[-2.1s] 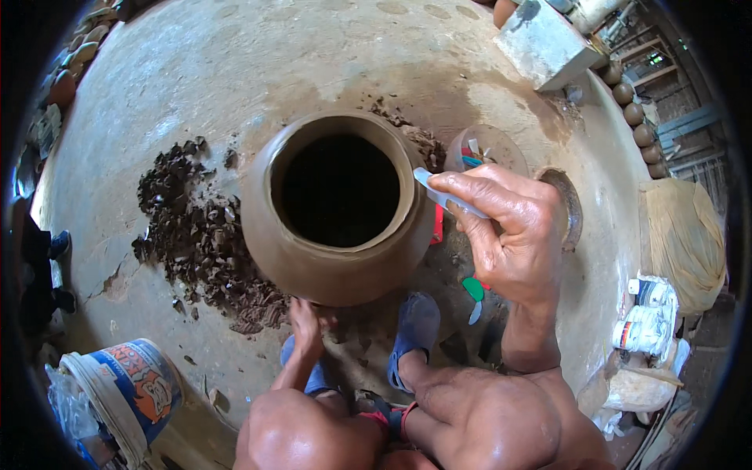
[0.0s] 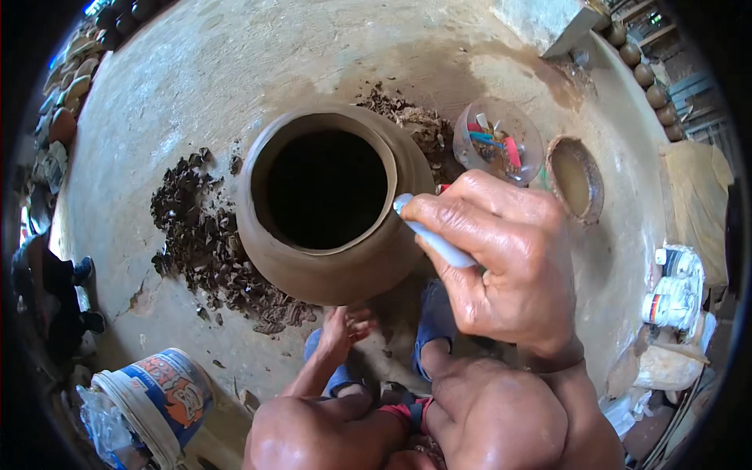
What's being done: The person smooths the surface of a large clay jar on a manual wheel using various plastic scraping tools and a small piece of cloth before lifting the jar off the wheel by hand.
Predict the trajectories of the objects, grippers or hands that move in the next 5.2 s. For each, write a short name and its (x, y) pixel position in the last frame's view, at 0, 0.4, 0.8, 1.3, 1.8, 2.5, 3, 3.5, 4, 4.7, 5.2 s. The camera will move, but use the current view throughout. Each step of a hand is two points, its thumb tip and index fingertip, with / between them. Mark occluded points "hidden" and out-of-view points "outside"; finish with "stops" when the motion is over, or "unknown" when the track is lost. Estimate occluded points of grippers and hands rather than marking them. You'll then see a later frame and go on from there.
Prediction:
large brown clay jar: (336, 204) (304, 206) (282, 209) (293, 201) (316, 201) (300, 193) (315, 193) (317, 189) (320, 190) (306, 193) (292, 197)
black manual pottery wheel: hidden (348, 246) (330, 246) (340, 243) (336, 241) (331, 238) (342, 235) (345, 233) (347, 234) (339, 237) (340, 233)
pale blue-grey rectangular plastic scraper: (432, 231) (456, 155) (410, 172) (420, 204) (430, 214) (410, 212) (422, 221) (420, 220) (420, 227) (424, 263) (457, 176)
left hand: (331, 291)/(339, 290) (314, 288)/(321, 285) (278, 274)/(286, 266) (316, 283)/(327, 283) (320, 289)/(323, 286) (280, 268)/(296, 267) (295, 275)/(304, 273) (335, 288)/(351, 293) (337, 289)/(349, 294) (281, 262)/(280, 254) (285, 270)/(287, 270)
right hand: (437, 231)/(418, 205) (449, 156)/(442, 140) (415, 169)/(405, 152) (422, 200)/(415, 180) (423, 209)/(418, 186) (413, 210)/(406, 188) (419, 219)/(415, 199) (421, 214)/(414, 189) (416, 222)/(410, 199) (429, 250)/(425, 227) (463, 175)/(465, 170)

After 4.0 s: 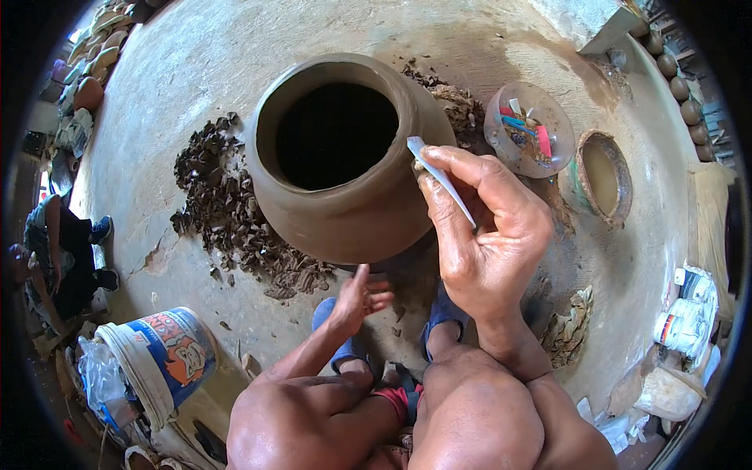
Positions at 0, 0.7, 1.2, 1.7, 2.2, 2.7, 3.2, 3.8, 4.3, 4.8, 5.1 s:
large brown clay jar: (348, 159) (333, 161) (319, 164) (304, 162) (291, 160) (301, 165) (296, 169) (286, 174) (346, 168) (378, 163) (403, 169)
black manual pottery wheel: (371, 206) (363, 208) (365, 204) (366, 196) (356, 190) (355, 187) (355, 199) (349, 196) (360, 200) (361, 196) (377, 201)
pale blue-grey rectangular plastic scraper: (438, 179) (442, 216) (487, 155) (482, 149) (482, 240) stops
small folded tan cloth: (534, 224) (534, 224) (534, 224) (534, 224) (534, 224) (523, 219) (609, 214) (592, 182) (618, 171) (396, 50) (413, 67)
left hand: (355, 259)/(367, 266) (301, 227)/(302, 220) (305, 236)/(307, 237) (301, 235)/(305, 231) (294, 233)/(296, 227) (295, 237)/(301, 230) (301, 237)/(303, 230) (294, 230)/(301, 226) (309, 235)/(316, 231) (302, 168)/(302, 162) (309, 167)/(312, 170)
right hand: (436, 177)/(431, 151) (447, 206)/(444, 179) (492, 156)/(495, 151) (472, 155)/(475, 143) (516, 228)/(521, 217) (530, 231)/(530, 227) (619, 216)/(616, 206) (595, 181)/(596, 179) (620, 167)/(618, 169) (446, 40)/(384, 19) (439, 64)/(391, 45)

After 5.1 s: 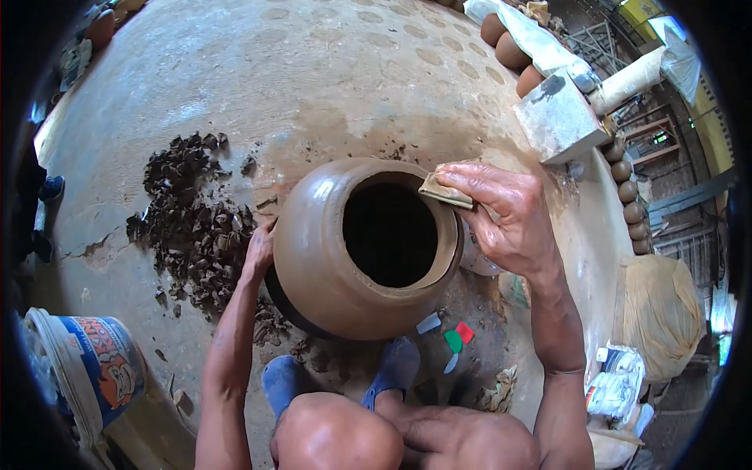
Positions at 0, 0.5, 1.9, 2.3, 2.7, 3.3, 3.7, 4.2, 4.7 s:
large brown clay jar: (367, 248) (355, 251) (339, 252) (352, 255) (352, 255) (351, 253) (355, 255) (354, 258) (344, 255)
small folded tan cloth: (444, 190) (451, 223) (462, 234) (420, 208) (422, 209) (432, 239) (430, 212) (438, 230) (443, 253)
left hand: (282, 223)/(280, 224) (275, 291)/(279, 291) (299, 339)/(303, 344) (245, 235)/(243, 236) (312, 339)/(314, 340) (280, 305)/(291, 311) (283, 304)/(296, 311) (295, 318)/(302, 320) (255, 299)/(273, 305)
right hand: (468, 199)/(443, 174) (485, 233)/(459, 206) (499, 246)/(474, 217) (455, 227)/(434, 197) (453, 232)/(438, 200) (477, 247)/(461, 227) (468, 225)/(440, 194) (477, 241)/(455, 213) (492, 264)/(468, 234)

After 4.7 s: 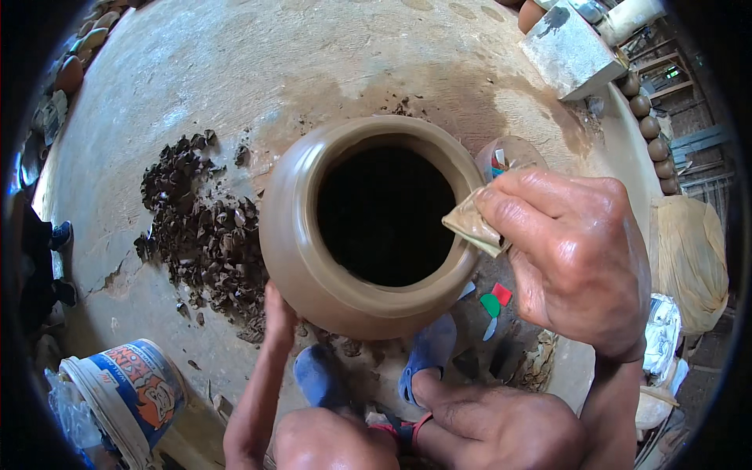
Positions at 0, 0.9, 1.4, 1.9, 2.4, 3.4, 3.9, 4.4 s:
large brown clay jar: (371, 228) (374, 224) (379, 226) (387, 226) (383, 226) (376, 228) (407, 220) (411, 214)
small folded tan cloth: (474, 222) (445, 174) (446, 202) (445, 176) (478, 205) (434, 182) (463, 196) (444, 186)
left hand: (284, 289)/(304, 292) (347, 311)/(353, 314) (337, 308)/(340, 312) (334, 306)/(336, 305) (352, 316)/(363, 319) (360, 325)/(363, 324) (371, 316)/(377, 329) (308, 278)/(298, 278)
right hand: (533, 240)/(499, 205) (489, 196)/(471, 172) (498, 218)/(479, 190) (501, 188)/(454, 155) (530, 219)/(489, 183) (488, 202)/(465, 169) (494, 217)/(491, 191) (461, 215)/(439, 192)

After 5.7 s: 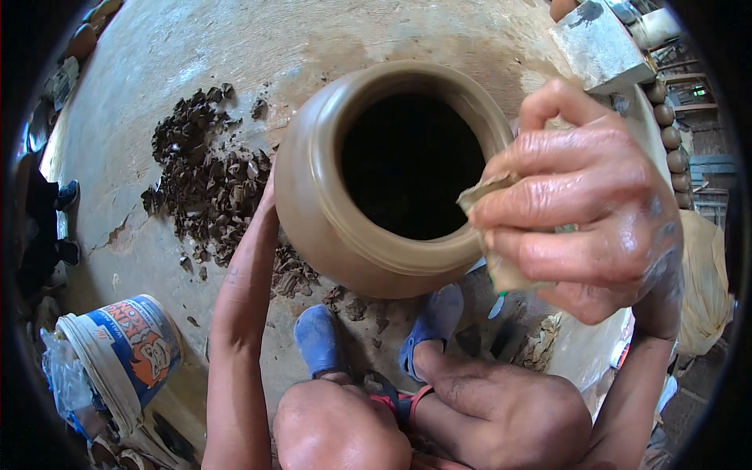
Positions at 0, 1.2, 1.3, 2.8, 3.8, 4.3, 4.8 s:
large brown clay jar: (390, 180) (397, 178) (394, 181) (349, 169) (340, 170) (318, 163) (316, 159)
small folded tan cloth: (499, 229) (493, 141) (489, 146) (502, 168) (505, 192) (534, 204) (515, 157)
left hand: (315, 148)/(310, 136) (340, 269)/(348, 273) (367, 295)/(375, 303) (298, 240)/(313, 243) (365, 282)/(370, 285) (271, 198)/(288, 205) (285, 220)/(299, 224)
right hand: (542, 269)/(522, 237) (542, 163)/(512, 135) (545, 166)/(514, 139) (512, 189)/(519, 156) (506, 221)/(518, 182) (537, 227)/(538, 194) (516, 169)/(506, 160)

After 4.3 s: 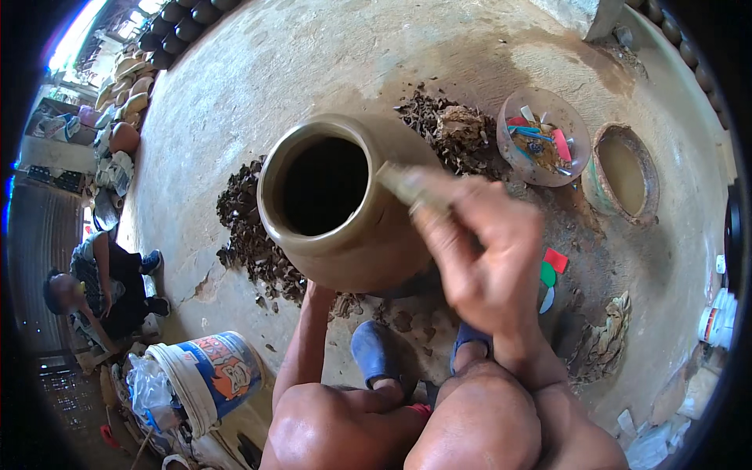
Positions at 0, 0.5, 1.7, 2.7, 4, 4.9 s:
large brown clay jar: (348, 203) (344, 200) (350, 194) (341, 187) (357, 190) (412, 187)
black manual pottery wheel: (376, 233) (379, 230) (384, 230) (384, 230) (394, 232) (401, 227)
small folded tan cloth: (409, 188) (409, 154) (417, 186) (406, 201) (567, 246) (567, 246)
left hand: (314, 240)/(333, 243) (328, 256)/(345, 258) (340, 266)/(364, 266) (328, 253)/(336, 252) (396, 289)/(417, 303) (398, 293)/(408, 295)
right hand: (426, 206)/(410, 177) (420, 162)/(417, 157) (423, 195)/(426, 199) (409, 213)/(418, 218) (416, 217)/(405, 177) (441, 129)/(357, 135)

